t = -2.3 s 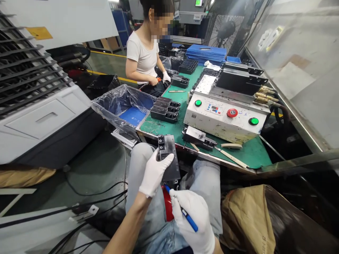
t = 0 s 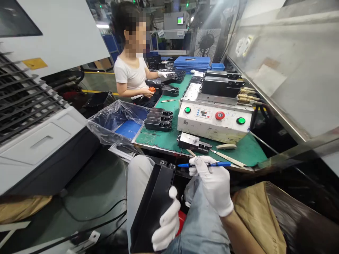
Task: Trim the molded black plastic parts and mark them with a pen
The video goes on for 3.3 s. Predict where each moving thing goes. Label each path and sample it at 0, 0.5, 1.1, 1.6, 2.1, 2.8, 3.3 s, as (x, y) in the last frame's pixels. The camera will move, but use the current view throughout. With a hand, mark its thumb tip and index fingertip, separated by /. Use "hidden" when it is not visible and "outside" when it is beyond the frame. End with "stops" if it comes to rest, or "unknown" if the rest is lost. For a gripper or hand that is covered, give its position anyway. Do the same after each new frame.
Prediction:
blue pen: (204, 165) (209, 166) (221, 168) (232, 187) (234, 199) (200, 223) (188, 224)
black plastic housing: hidden hidden (155, 173) (159, 129) stops
black plastic housing: (193, 143) (193, 143) (193, 143) (193, 143) (198, 147) (170, 157) (163, 157)
right hand: (195, 157)/(191, 162) (201, 158)/(196, 164) (214, 159)/(208, 164) (226, 180)/(219, 183) (226, 189)/(216, 184) (192, 210)/(185, 201) (180, 211)/(172, 201)

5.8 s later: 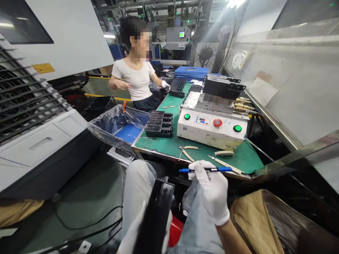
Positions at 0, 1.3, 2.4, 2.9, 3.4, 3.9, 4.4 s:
blue pen: (206, 170) (186, 186) (186, 187) (281, 135) (265, 133) (256, 131) (256, 131)
black plastic housing: (156, 217) (166, 215) (163, 207) (157, 138) (160, 131) (162, 128) (162, 128)
black plastic housing: (222, 89) (222, 89) (222, 89) (222, 89) (222, 89) (222, 89) (207, 77)
left hand: (154, 205)/(166, 198) (169, 222)/(171, 193) (171, 195)/(171, 178) (159, 143)/(162, 135) (161, 134)/(161, 128) (215, 88)/(212, 72) (195, 76)/(201, 64)
right hand: (197, 164)/(191, 168) (176, 184)/(171, 192) (177, 186)/(172, 191) (271, 133)/(266, 133) (256, 133)/(252, 132) (272, 125)/(266, 117) (222, 78)/(221, 74)

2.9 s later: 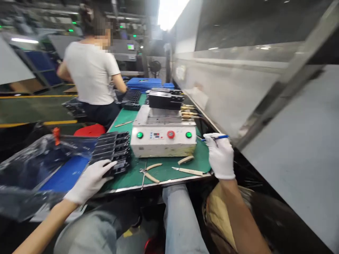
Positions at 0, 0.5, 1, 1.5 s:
blue pen: (215, 138) (208, 133) (202, 134) (202, 134)
black plastic housing: (109, 169) (113, 158) (110, 156) (110, 156)
black plastic housing: (165, 102) (165, 102) (165, 102) (149, 91)
left hand: (113, 174)/(117, 161) (115, 161)/(115, 152) (157, 102)/(152, 86) (127, 94)/(133, 80)
right hand: (208, 137)/(206, 137) (203, 135)/(200, 134) (210, 127)/(205, 120) (165, 90)/(164, 85)

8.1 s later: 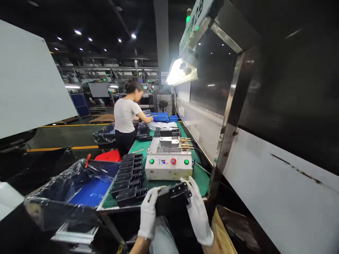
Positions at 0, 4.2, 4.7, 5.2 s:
black plastic housing: (173, 200) hidden hidden (128, 187)
right hand: (194, 192)/(189, 177) (173, 119)/(173, 123) (181, 162)/(183, 160) (180, 167)/(183, 159)

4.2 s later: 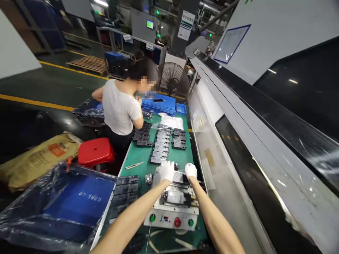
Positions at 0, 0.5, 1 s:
right hand: (191, 166)/(188, 169) (187, 242)/(190, 235) (184, 237)/(189, 225)

